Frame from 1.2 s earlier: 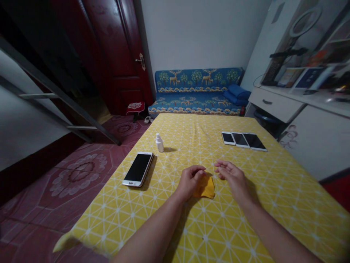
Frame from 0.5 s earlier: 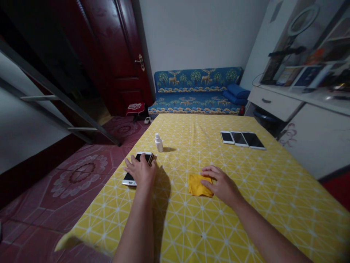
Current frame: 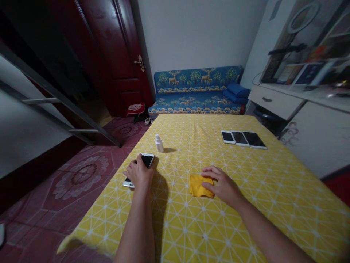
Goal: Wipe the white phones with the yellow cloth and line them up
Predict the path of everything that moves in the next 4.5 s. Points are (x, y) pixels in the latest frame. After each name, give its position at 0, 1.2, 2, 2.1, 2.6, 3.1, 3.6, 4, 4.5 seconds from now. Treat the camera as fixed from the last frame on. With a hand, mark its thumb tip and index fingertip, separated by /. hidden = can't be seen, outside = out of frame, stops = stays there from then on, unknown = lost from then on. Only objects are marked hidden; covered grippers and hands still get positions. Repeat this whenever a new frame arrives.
white smartphone: (139, 169) (197, 177) (203, 194) (203, 198) (202, 185) (205, 178) (205, 177) (209, 183) (211, 188)
yellow cloth: (202, 186) (217, 168) (214, 171) (212, 173) (224, 166) (218, 168) (213, 168) (210, 169) (207, 170)
left hand: (149, 166)/(141, 155) (202, 175)/(193, 159) (204, 181)/(203, 170) (205, 184)/(206, 179) (200, 172)/(194, 170) (200, 173)/(201, 170) (201, 171)/(201, 165) (208, 175)/(208, 168) (210, 177)/(209, 172)
right hand: (203, 183)/(201, 175) (220, 164)/(221, 163) (213, 171)/(212, 165) (210, 172)/(208, 168) (224, 163)/(222, 163) (217, 167)/(212, 164) (221, 175)/(207, 161) (218, 176)/(204, 162) (214, 176)/(198, 165)

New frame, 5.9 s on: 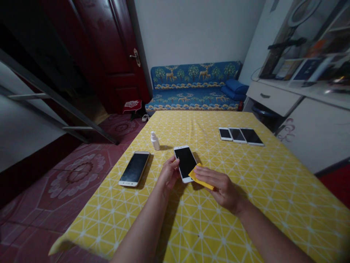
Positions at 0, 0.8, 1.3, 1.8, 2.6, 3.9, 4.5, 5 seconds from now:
white smartphone: (187, 164) (197, 174) (201, 184) (197, 173) (199, 176) (189, 163) stops
yellow cloth: (201, 177) (201, 174) (206, 168) (199, 175) (199, 171) (194, 179) (191, 180) (199, 177)
left hand: (184, 159)/(184, 155) (194, 167)/(195, 161) (199, 174)/(202, 167) (193, 165)/(195, 161) (192, 162)/(196, 164) (185, 158)/(184, 155) (185, 158)/(184, 155) (184, 158)/(182, 157)
right hand: (208, 184)/(194, 177) (208, 181)/(195, 172) (211, 173)/(199, 162) (207, 183)/(191, 173) (205, 179)/(190, 168) (202, 191)/(190, 184) (199, 192)/(184, 182) (207, 187)/(194, 177)

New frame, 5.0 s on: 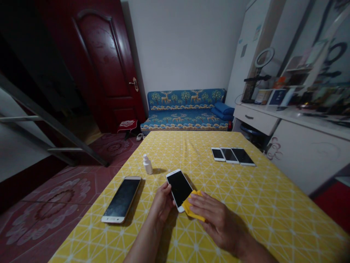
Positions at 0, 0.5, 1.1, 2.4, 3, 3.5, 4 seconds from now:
white smartphone: (181, 189) (184, 194) (188, 199) (190, 201) (187, 196) (187, 195) (186, 192)
yellow cloth: (193, 206) (193, 205) (193, 194) (187, 192) (195, 198) (202, 197) (205, 201)
left hand: (177, 184)/(175, 182) (180, 185)/(181, 182) (184, 187)/(187, 185) (182, 185)/(185, 189) (182, 186)/(183, 183) (181, 186)/(182, 182) (180, 185)/(181, 180)
right hand: (202, 219)/(187, 207) (202, 217)/(189, 210) (199, 204)/(188, 192) (189, 203)/(179, 191) (201, 206)/(191, 200) (202, 197)/(196, 194) (202, 193)/(200, 201)

